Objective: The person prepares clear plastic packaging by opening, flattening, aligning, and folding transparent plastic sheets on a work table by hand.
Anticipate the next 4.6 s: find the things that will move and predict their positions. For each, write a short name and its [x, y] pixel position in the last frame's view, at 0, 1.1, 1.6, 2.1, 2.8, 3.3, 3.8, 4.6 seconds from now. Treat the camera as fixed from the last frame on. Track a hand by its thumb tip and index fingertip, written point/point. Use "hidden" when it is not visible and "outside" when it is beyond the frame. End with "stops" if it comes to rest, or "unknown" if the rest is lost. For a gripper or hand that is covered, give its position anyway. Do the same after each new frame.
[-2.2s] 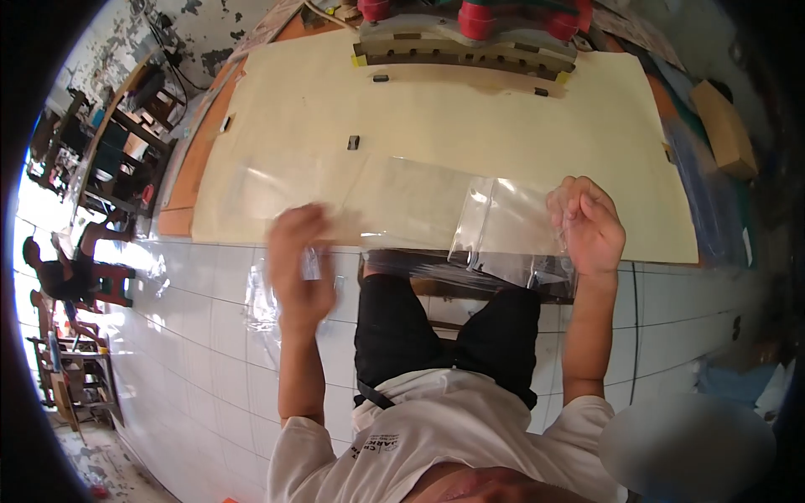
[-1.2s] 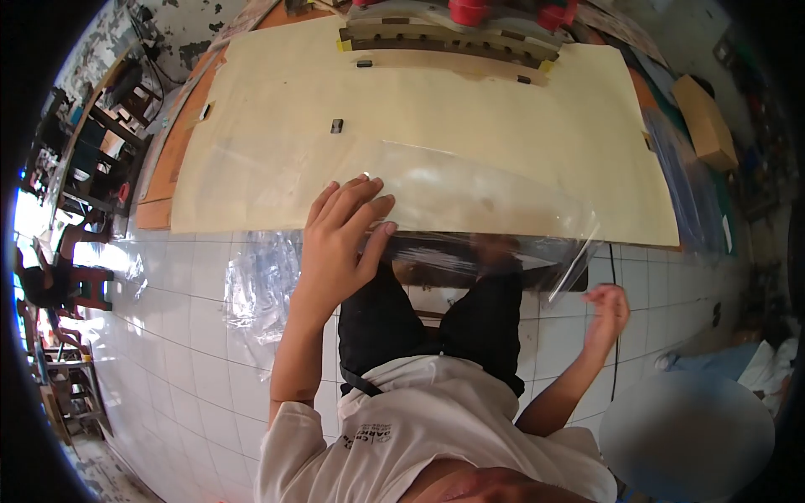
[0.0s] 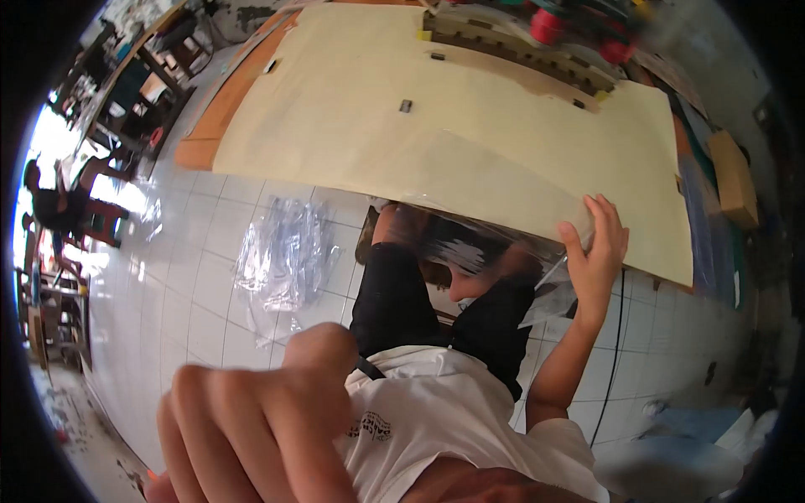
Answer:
shorter clear plastic sheet: [509, 207] [512, 214] [487, 281] [502, 285] [588, 121] [565, 112] [571, 118] [562, 125]
long clear plastic sheet: [421, 189] [433, 178] [447, 160] [447, 160] [447, 160] [447, 160] [496, 207] [500, 208]
left hand: [158, 491]/[225, 448] [409, 234]/[403, 215] [445, 245]/[443, 229] [438, 227]/[437, 217] [435, 199]/[382, 160] [503, 107]/[497, 116] [491, 106]/[492, 114] [496, 106]/[498, 113]
right hand: [563, 225]/[589, 200] [607, 220]/[615, 215] [519, 259]/[528, 204] [548, 273]/[537, 260] [673, 52]/[668, 40] [608, 119]/[606, 95] [518, 229]/[535, 182] [505, 239]/[509, 207]

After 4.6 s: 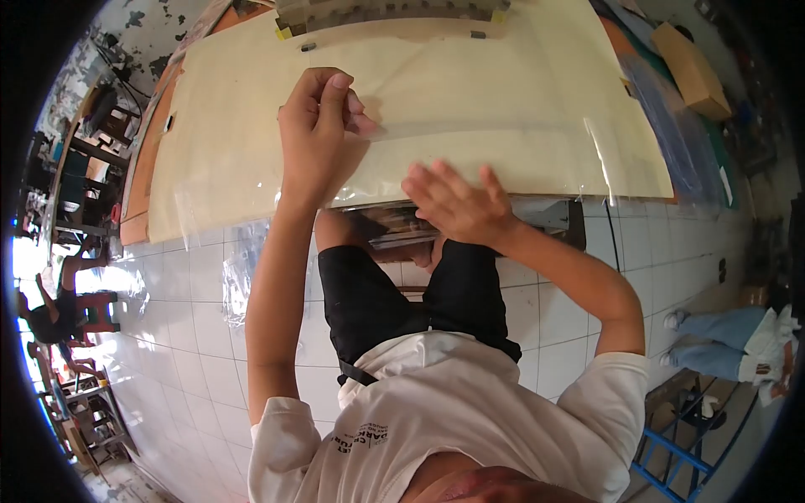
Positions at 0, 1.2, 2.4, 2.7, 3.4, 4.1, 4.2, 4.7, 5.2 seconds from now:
shorter clear plastic sheet: [434, 63] [427, 57] [437, 22] outside outside [469, 32] [488, 141] [458, 264] [476, 176]
long clear plastic sheet: [396, 182] [378, 188] [378, 188] [378, 188] [378, 188] [378, 188] [378, 188] [378, 188] [408, 186]
left hand: [344, 78]/[355, 83] [342, 82]/[354, 89] [337, 90]/[354, 105] [331, 70]/[335, 62] outside [220, 11]/[249, 13] [232, 92]/[253, 92] [399, 227]/[394, 169] [395, 189]/[384, 140]
right hand: [421, 211]/[407, 177] [485, 234]/[473, 220] [561, 2]/[544, 2] outside outside [676, 65]/[670, 33] [681, 167]/[693, 132] [558, 288]/[562, 267] [546, 165]/[550, 120]

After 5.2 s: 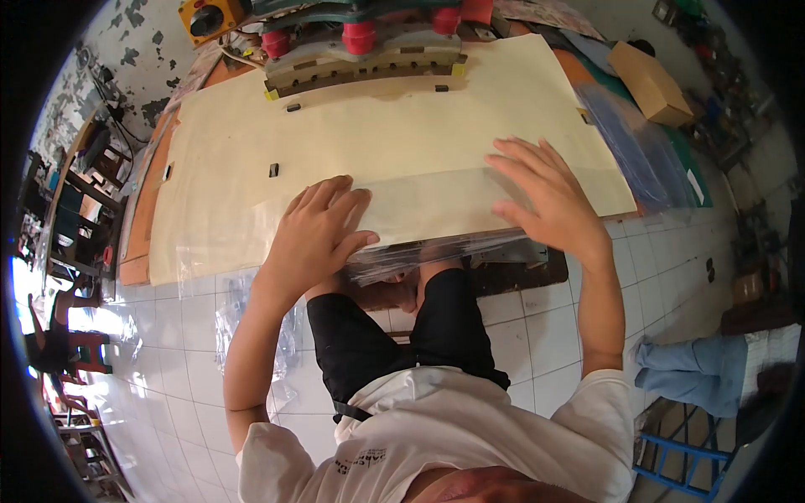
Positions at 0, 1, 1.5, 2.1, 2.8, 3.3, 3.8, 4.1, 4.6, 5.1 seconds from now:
shorter clear plastic sheet: [440, 220] [414, 201] [393, 211] [389, 200] [395, 213] [402, 213] [395, 209] [379, 199] [385, 209] [392, 210]
long clear plastic sheet: [384, 233] [369, 217] [343, 225] [318, 222] [321, 235] [328, 232] [324, 224] [325, 215] [335, 224] [327, 232]
left hand: [373, 236]/[362, 195] [297, 183]/[281, 198] [253, 203]/[238, 216] [242, 203]/[241, 211] [237, 185]/[239, 188] [249, 202]/[260, 195] [238, 188]/[246, 184] [232, 171]/[241, 170] [259, 194]/[264, 171] [269, 257]/[279, 234]
right hand: [500, 202]/[501, 163] [534, 132]/[532, 143] [530, 119]/[529, 137] [555, 104]/[553, 124] [559, 114]/[554, 132] [561, 119]/[557, 136] [546, 114]/[543, 133] [504, 112]/[504, 132] [501, 115]/[499, 126] [514, 115]/[513, 126]

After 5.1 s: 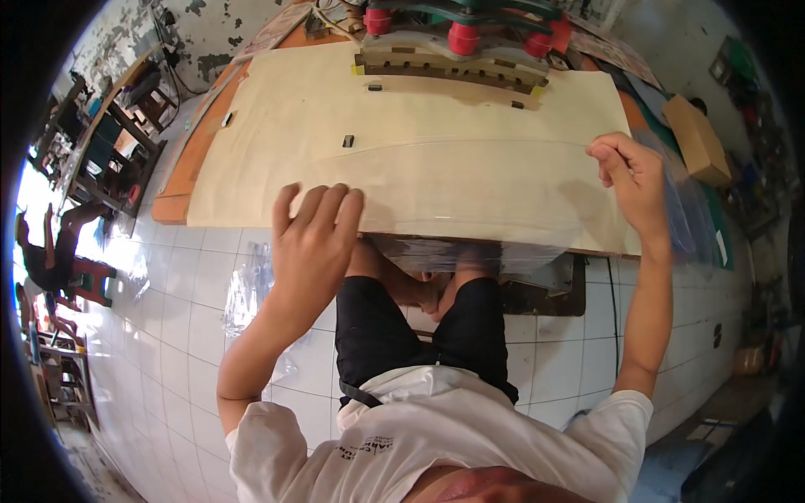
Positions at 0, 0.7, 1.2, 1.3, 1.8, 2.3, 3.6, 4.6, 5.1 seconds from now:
shorter clear plastic sheet: [472, 204] [469, 202] [474, 187] [473, 185] [475, 188] [470, 215] [457, 203] [485, 253] [516, 290]
long clear plastic sheet: [415, 207] [406, 211] [411, 204] [411, 202] [413, 204] [408, 220] [395, 213] [423, 263] [466, 289]
left hand: [344, 219]/[363, 199] [356, 191]/[342, 150] [350, 192]/[349, 183] [356, 186]/[348, 183] [381, 196]/[398, 168] [395, 162]/[385, 162] [387, 145]/[383, 149] [382, 201]/[393, 213] [466, 379]/[454, 355]
right hand: [596, 147]/[592, 156] [594, 159]/[594, 158] [595, 134]/[591, 141] [596, 133]/[591, 139] [584, 118]/[581, 127] [584, 156]/[588, 128] [419, 266]/[426, 217] [457, 270]/[460, 241] [519, 260]/[494, 254]

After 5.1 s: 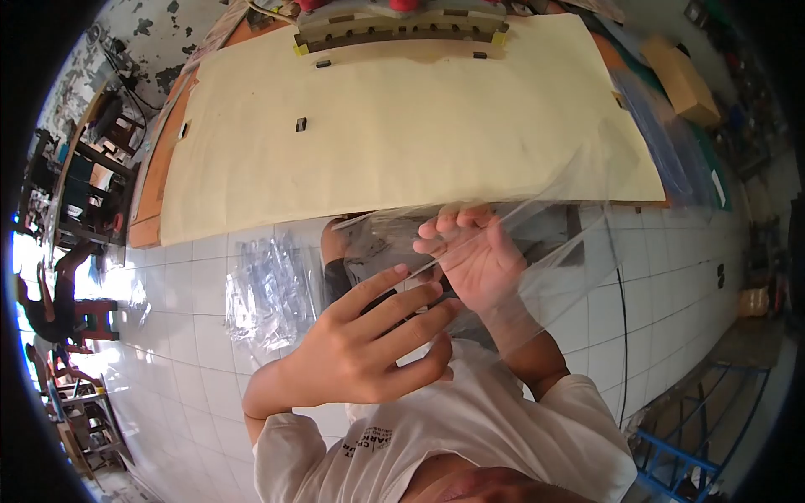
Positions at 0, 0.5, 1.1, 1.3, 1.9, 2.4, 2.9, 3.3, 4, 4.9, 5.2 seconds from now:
shorter clear plastic sheet: [497, 258] [510, 273] [514, 273] [498, 273] [472, 252] [475, 290] [435, 221] [415, 153] [440, 147] [437, 140] [434, 140]
long clear plastic sheet: [440, 264] [462, 293] [467, 295] [448, 298] [407, 287] [397, 322] [360, 263] [362, 178] [386, 161] [378, 150] [376, 147]
left hand: [451, 366]/[433, 342] [433, 285]/[443, 241] [439, 271]/[443, 261] [416, 272]/[420, 266] [307, 322]/[256, 236] [242, 245]/[253, 223] [220, 213]/[246, 217] [228, 124]/[246, 139] [291, 83]/[301, 96] [250, 104]/[261, 102] [258, 95]/[264, 82]
right hand: [497, 224]/[466, 221] [515, 247]/[471, 263] [504, 254]/[480, 266] [509, 264]/[469, 280] [550, 197]/[470, 145] [577, 237]/[456, 153] [615, 188]/[524, 98] [648, 140]/[573, 94] [567, 76]/[572, 73] [559, 56]/[552, 61] [555, 58]/[546, 60]

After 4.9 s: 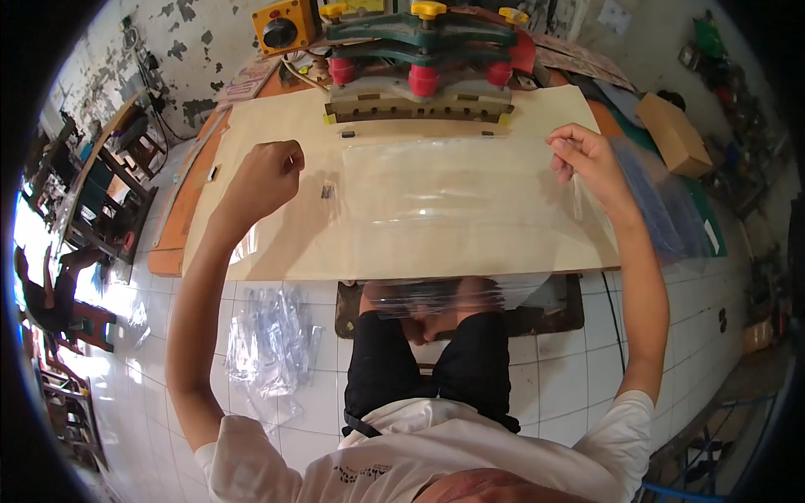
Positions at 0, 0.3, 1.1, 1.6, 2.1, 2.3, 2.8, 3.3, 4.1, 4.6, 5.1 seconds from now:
shorter clear plastic sheet: [447, 220] [444, 219] [456, 227] [461, 221] [440, 218] [435, 223] [463, 207] [467, 200] [452, 206] [444, 207] [446, 212]
long clear plastic sheet: [396, 226] [395, 224] [406, 240] [408, 232] [390, 233] [384, 235] [418, 217] [433, 203] [413, 212] [400, 216] [401, 221]
left hand: [286, 168]/[295, 167] [296, 163]/[300, 151] [352, 153]/[355, 139] [327, 322]/[328, 318] [355, 371]/[370, 350] [376, 241]/[378, 220] [418, 173]/[409, 186] [404, 171]/[396, 183] [400, 176]/[393, 185] [366, 193]/[363, 195] [368, 156]/[359, 163]
right hand: [554, 141]/[549, 145] [551, 143]/[543, 144] [573, 161]/[565, 161] [572, 156]/[565, 157] [525, 144]/[522, 148] [505, 147]/[505, 154] [532, 152]/[533, 161] [534, 162]/[528, 166] [517, 158]/[518, 166] [536, 150]/[536, 157] [526, 146]/[525, 154]

